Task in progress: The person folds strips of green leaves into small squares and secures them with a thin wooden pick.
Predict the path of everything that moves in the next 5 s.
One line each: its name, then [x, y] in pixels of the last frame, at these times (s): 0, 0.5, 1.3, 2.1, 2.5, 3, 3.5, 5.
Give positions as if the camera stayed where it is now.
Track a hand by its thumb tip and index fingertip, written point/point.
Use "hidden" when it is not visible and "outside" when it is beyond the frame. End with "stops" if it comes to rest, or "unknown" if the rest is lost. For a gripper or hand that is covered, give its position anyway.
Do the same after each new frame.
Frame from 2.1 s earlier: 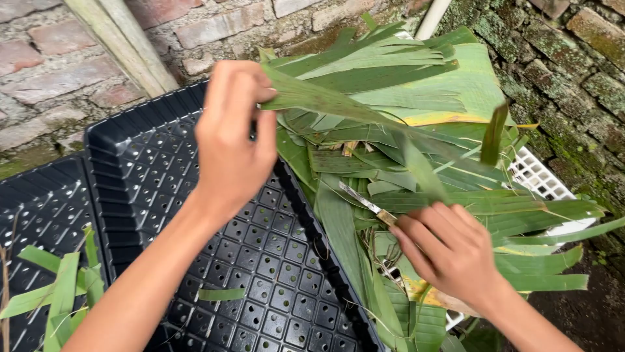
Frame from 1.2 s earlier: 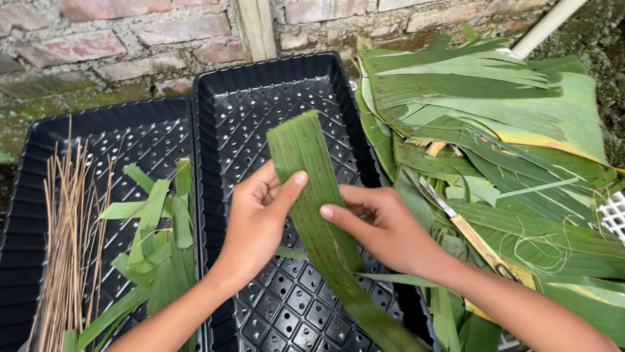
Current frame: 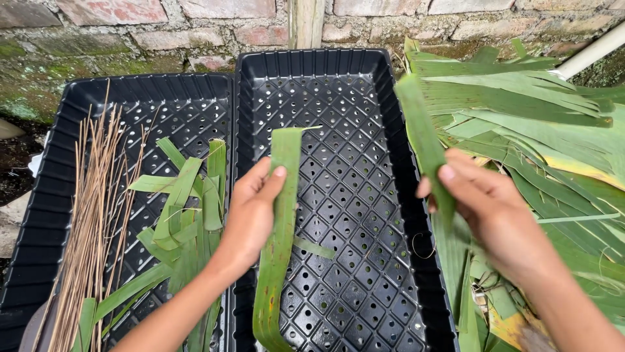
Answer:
long speckled green leaf strip: [277, 240] [326, 232] [325, 243] [342, 255] [346, 257] [350, 260] [387, 269] hidden
left hand: [282, 171]/[276, 153] [294, 163]/[303, 175] [328, 183]/[327, 183] [343, 195]/[342, 199] [337, 197]/[339, 203] [340, 199]/[343, 202] [365, 186]/[380, 188] [533, 30]/[550, 27]
right hand: [442, 173]/[419, 192] [337, 196]/[346, 211] [340, 189]/[351, 192] [352, 193]/[350, 178] [347, 200]/[350, 201] [349, 225]/[341, 220] [384, 237]/[371, 209] outside

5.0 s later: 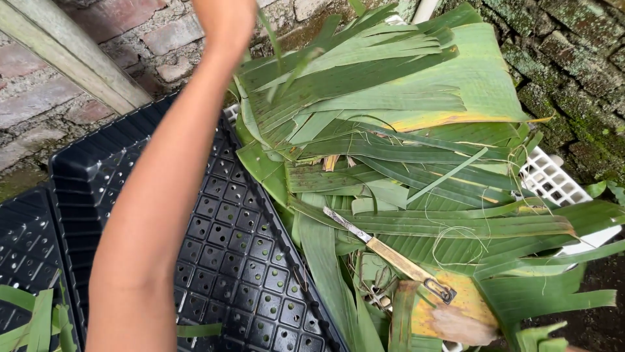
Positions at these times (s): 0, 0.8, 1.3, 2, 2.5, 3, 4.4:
long speckled green leaf strip: hidden [308, 271] [168, 283] [87, 297] [152, 255] [139, 319] [207, 293]
left hand: [295, 19]/[308, 10] [325, 297]/[344, 279] outside outside/[104, 317] [183, 343]/[190, 323] outside [230, 304]/[237, 315]
right hand: outside/[493, 321] [295, 232]/[292, 220] [129, 191]/[158, 204] [6, 203]/[44, 224] [39, 145]/[99, 174] [62, 187]/[84, 173] [184, 230]/[207, 232]

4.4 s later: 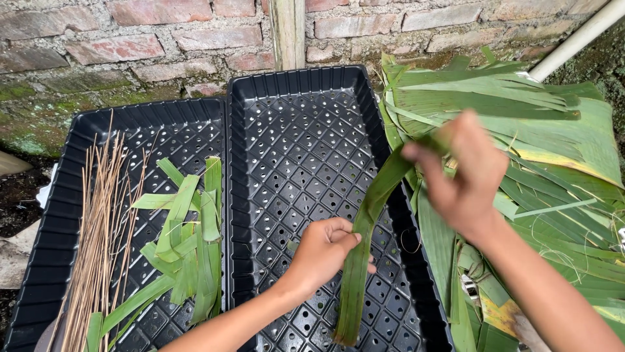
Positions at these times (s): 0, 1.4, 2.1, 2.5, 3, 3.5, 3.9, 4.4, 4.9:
long speckled green leaf strip: [369, 210] [365, 212] [369, 249] [358, 256] [369, 255] [367, 255] [363, 238] [355, 272] [362, 246]
left hand: [359, 235]/[366, 244] [346, 258]/[365, 216] [358, 257]/[371, 260] [353, 261]/[363, 267] [356, 262]/[370, 270] [365, 271]/[372, 268] [350, 268]/[354, 272] [370, 251]/[380, 259] [374, 230]/[379, 245]
right hand: [405, 147]/[420, 155] [372, 195]/[394, 191] [390, 199]/[389, 205] [385, 197]/[359, 189] [403, 201]/[360, 198] [402, 199]/[368, 187] [381, 204]/[368, 188] [367, 227]/[366, 224] [485, 264]/[494, 261]

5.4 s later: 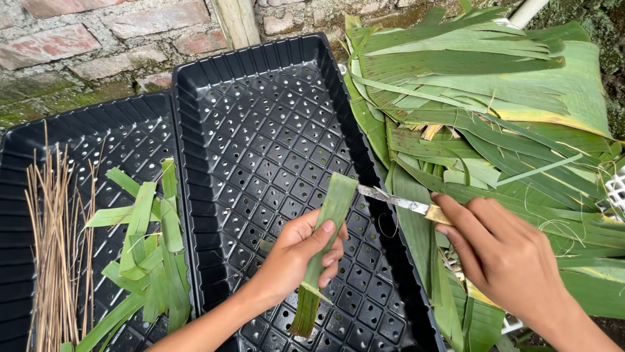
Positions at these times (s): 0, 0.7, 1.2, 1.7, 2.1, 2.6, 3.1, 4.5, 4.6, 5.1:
knife with a yellowish handle: [437, 213] [407, 221] [410, 219] [485, 184] [373, 226] [367, 224] [346, 259] [350, 277] [354, 278] [423, 221]
long speckled green leaf strip: [325, 240] [324, 253] [334, 257] [319, 252] [322, 230] [296, 228] [325, 284] [328, 287] [326, 285] [309, 269]
left hand: [334, 224]/[342, 240] [334, 237]/[343, 254] [345, 244]/[352, 263] [327, 227]/[343, 238] [315, 206]/[338, 202] [286, 227]/[293, 218] [324, 282]/[321, 250] [337, 241]/[357, 244] [342, 248]/[358, 241] [320, 241]/[335, 237]
right hand: [442, 229]/[440, 203] [412, 231]/[411, 208] [417, 225]/[417, 206] [477, 193]/[470, 191] [344, 259]/[342, 243] [345, 241]/[357, 253] [345, 275]/[362, 282] [349, 237]/[351, 231] [353, 245]/[347, 229] [408, 205]/[451, 218]

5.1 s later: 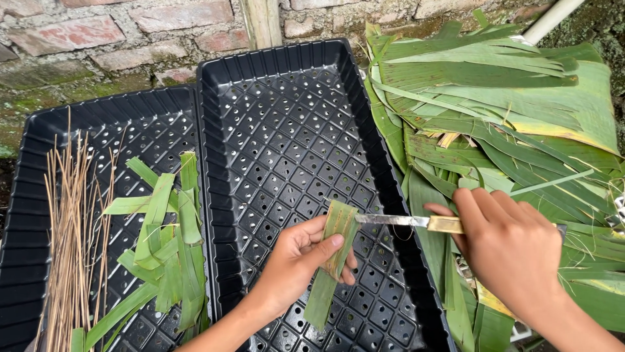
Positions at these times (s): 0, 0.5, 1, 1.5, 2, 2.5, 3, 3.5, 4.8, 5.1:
knife with a yellowish handle: [444, 224] [419, 224] [502, 189] [500, 191] [500, 191] [500, 191] [500, 191] [500, 191] hidden hidden
long speckled green leaf strip: [330, 264] [351, 275] [327, 276] [351, 269] [344, 283] [340, 264] [340, 265] [326, 285] outside outside
short brownish leaf offcut: hidden hidden hidden hidden [420, 221] [488, 175] [484, 173] [484, 173] hidden hidden
left hand: [342, 237]/[357, 235] [364, 251]/[376, 250] [342, 254]/[354, 244] [363, 271]/[372, 263] [354, 289]/[366, 258] [359, 282]/[352, 270] [355, 290]/[353, 273] [342, 302]/[332, 297] outside outside
right hand: [429, 208]/[470, 223] [413, 201]/[445, 220] [487, 194]/[500, 162] [370, 250]/[369, 239] [451, 222]/[447, 212] [510, 171]/[527, 160] [355, 268]/[339, 239] [345, 268]/[343, 263] [156, 321]/[168, 314] [313, 338]/[282, 278]

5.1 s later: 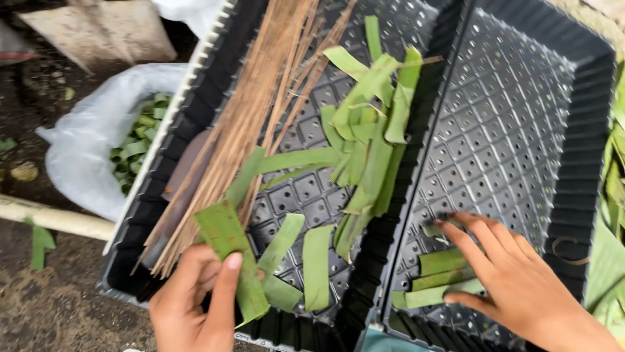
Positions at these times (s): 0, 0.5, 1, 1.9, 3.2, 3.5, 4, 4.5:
long speckled green leaf strip: [441, 280] [449, 281] [453, 260] [482, 242] [326, 178] stops
short speckled green leaf piece: [234, 260] [274, 266] [280, 268] [276, 268] [288, 268] [292, 249] [344, 249] [379, 248]
left hand: [237, 257]/[243, 265] [275, 264]/[271, 272] [281, 267]/[266, 287] [278, 267]/[272, 282] [263, 253]/[273, 217] [294, 253]/[285, 214] [319, 237]/[336, 217] [361, 250]/[368, 221]
right hand: [442, 297]/[439, 230] [442, 296]/[445, 272] [462, 259]/[460, 259] [471, 256]/[465, 246] [297, 263]/[284, 248] [311, 255]/[296, 236] [366, 269]/[346, 251] [392, 283]/[410, 253]

